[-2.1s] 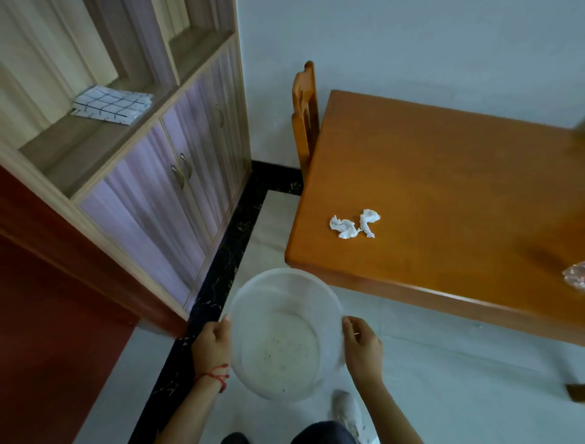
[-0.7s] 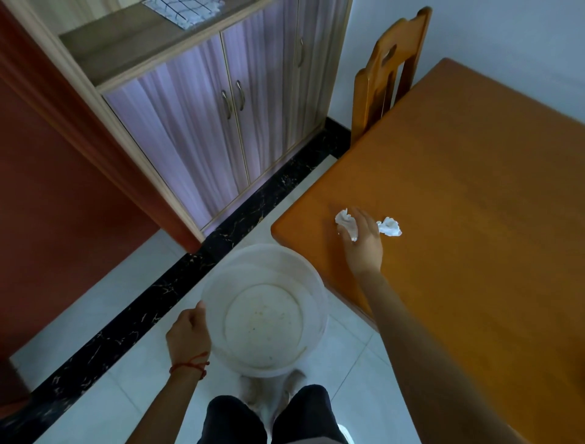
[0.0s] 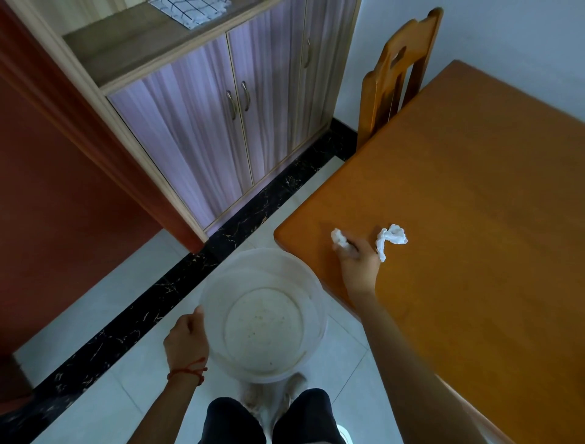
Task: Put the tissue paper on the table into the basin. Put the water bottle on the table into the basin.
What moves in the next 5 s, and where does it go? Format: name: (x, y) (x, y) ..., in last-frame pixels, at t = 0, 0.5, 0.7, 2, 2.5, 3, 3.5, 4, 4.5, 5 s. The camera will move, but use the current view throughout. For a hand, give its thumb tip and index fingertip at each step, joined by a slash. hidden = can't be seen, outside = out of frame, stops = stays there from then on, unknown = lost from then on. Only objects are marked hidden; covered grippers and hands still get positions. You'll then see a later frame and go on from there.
translucent plastic basin: (263, 314) (265, 318) (268, 319) (279, 334) (286, 339) (281, 343) (290, 392) outside outside outside
crumpled white tissue: (342, 241) (294, 297) (273, 320) (284, 336) (291, 343) (284, 342) (288, 395) outside outside outside
crumpled white tissue: (390, 238) (390, 238) (390, 238) (305, 301) (312, 335) (307, 347) (310, 417) outside outside outside
left hand: (196, 306)/(205, 325) (199, 310)/(206, 326) (200, 312)/(209, 328) (212, 325)/(220, 342) (220, 325)/(226, 346) (225, 303)/(222, 323) (263, 316)/(253, 330) outside outside outside
right hand: (337, 243)/(342, 234) (265, 309)/(278, 275) (315, 277)/(333, 250) (296, 305)/(300, 291) (329, 318)/(339, 297) (349, 357)/(344, 348) outside outside outside outside

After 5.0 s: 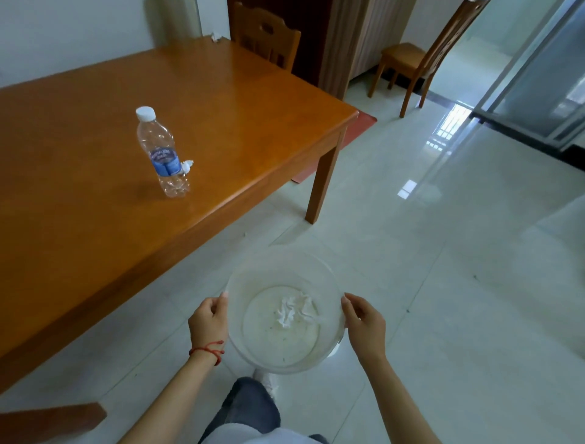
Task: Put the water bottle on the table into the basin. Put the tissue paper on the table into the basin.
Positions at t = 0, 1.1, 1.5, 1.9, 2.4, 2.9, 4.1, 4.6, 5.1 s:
translucent plastic basin: (285, 309) (277, 232) (250, 239) (241, 244) (235, 243) stops
crumpled white tissue: (286, 312) (281, 232) (253, 240) (242, 244) (237, 242) (236, 239) hidden hidden hidden
crumpled white tissue: (309, 309) (288, 218) (258, 225) (245, 229) (235, 227) (235, 224) hidden (236, 224) (235, 224)
clear water bottle with blue label: (164, 157) (164, 157) (164, 157) (164, 157) (164, 157) (162, 156) (234, 257) stops
left hand: (224, 291)/(226, 314) (230, 260)/(247, 265) (204, 271)/(223, 275) (198, 283)/(219, 284) (202, 285)/(223, 289) (201, 284)/(223, 280) (200, 286)/(224, 281) (202, 289)/(226, 284) (203, 290)/(227, 284)
right hand: (344, 299)/(339, 296) (304, 199)/(299, 201) (272, 203)/(268, 206) (259, 205)/(254, 209) (225, 182)/(221, 179) (156, 144)/(150, 114) (208, 231)/(194, 221) (180, 162)/(175, 155) (187, 169)/(182, 170)

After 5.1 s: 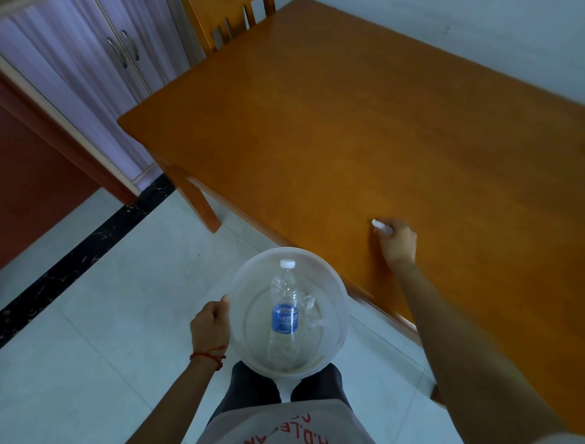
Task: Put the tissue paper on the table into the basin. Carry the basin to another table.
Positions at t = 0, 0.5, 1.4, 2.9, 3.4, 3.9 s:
translucent plastic basin: (288, 312) (288, 313) (291, 320) outside outside outside
crumpled white tissue: (311, 309) (312, 313) (315, 319) outside outside outside
clear water bottle with blue label: (285, 315) (288, 316) (289, 319) outside outside outside
small crumpled white tissue: (382, 226) (310, 276) (313, 348) outside outside outside
left hand: (223, 295)/(224, 322) (226, 297)/(225, 322) (231, 291)/(232, 315) outside outside outside
right hand: (380, 227)/(380, 222) (302, 281)/(303, 270) (350, 309)/(348, 302) outside outside outside

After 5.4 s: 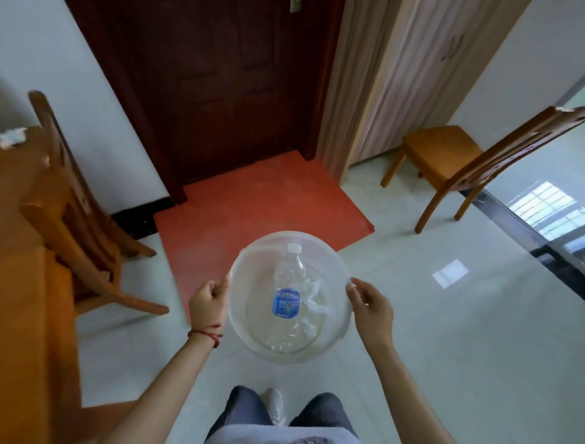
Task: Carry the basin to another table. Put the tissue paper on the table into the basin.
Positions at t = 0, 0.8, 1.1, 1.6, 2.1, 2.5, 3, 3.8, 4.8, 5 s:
translucent plastic basin: (290, 297) (252, 167) (218, 134) (172, 114) (136, 103) (119, 112) (111, 114) (108, 110) (109, 117) (110, 118)
crumpled white tissue: (314, 298) (267, 163) (231, 129) (183, 107) (141, 94) (121, 103) (110, 107) (101, 104) stops
clear water bottle with blue label: (287, 300) (252, 170) (217, 136) (172, 116) (138, 104) (121, 113) (113, 117) (109, 112) (109, 118) (112, 120)
small crumpled white tissue: (309, 329) (274, 180) (238, 143) (194, 119) (157, 99) (139, 106) (129, 108) (119, 102) (119, 107) (122, 108)
crumpled white tissue: (12, 138) (12, 138) (12, 138) (12, 138) (12, 138) (12, 138) (12, 138) (12, 138) (59, 97) (91, 96)
left hand: (228, 274)/(218, 300) (201, 169)/(209, 184) (172, 140)/(179, 149) (127, 126)/(139, 129) (104, 121)/(116, 122) (94, 134)/(107, 135) (91, 135)/(103, 138) (106, 133)/(112, 123) (108, 138)/(118, 135) (109, 138)/(119, 138)
right hand: (350, 285)/(347, 281) (286, 149)/(282, 145) (248, 117)/(243, 111) (193, 93)/(191, 92) (142, 81)/(137, 81) (117, 90)/(112, 92) (105, 95)/(101, 98) (13, 98)/(4, 102) (65, 95)/(51, 95) (100, 94)/(79, 92)

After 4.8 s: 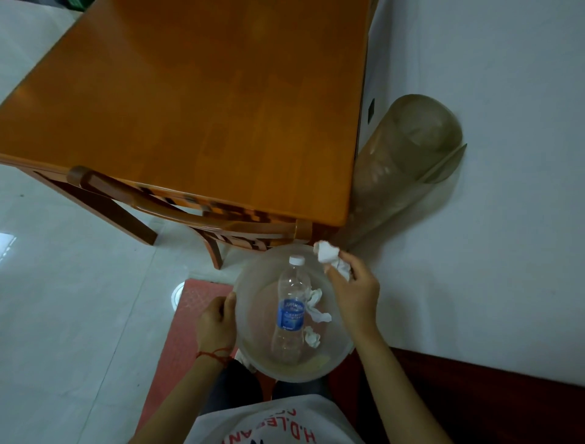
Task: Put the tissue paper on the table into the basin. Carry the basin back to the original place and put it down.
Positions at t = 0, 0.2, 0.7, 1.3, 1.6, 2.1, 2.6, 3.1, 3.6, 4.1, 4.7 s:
translucent plastic basin: (294, 313) (297, 314) (289, 324) (171, 365) (52, 403) outside outside outside outside outside outside
crumpled white tissue: (315, 307) (314, 310) (311, 318) (195, 347) (75, 379) outside outside outside outside outside outside
clear water bottle with blue label: (292, 311) (292, 314) (284, 324) (169, 366) (47, 405) outside outside outside outside outside outside
small crumpled white tissue: (312, 338) (313, 342) (308, 351) (200, 384) (83, 416) outside outside outside outside outside outside
crumpled white tissue: (333, 259) (311, 304) (291, 370) (188, 412) outside outside outside outside outside outside outside
left hand: (231, 292)/(239, 307) (233, 293)/(240, 307) (218, 306)/(226, 327) (84, 379)/(95, 403) outside outside outside outside outside outside outside
right hand: (327, 267)/(335, 250) (304, 318)/(319, 289) (356, 312)/(361, 298) (233, 325)/(235, 312) (120, 344)/(124, 330) outside outside outside outside outside outside

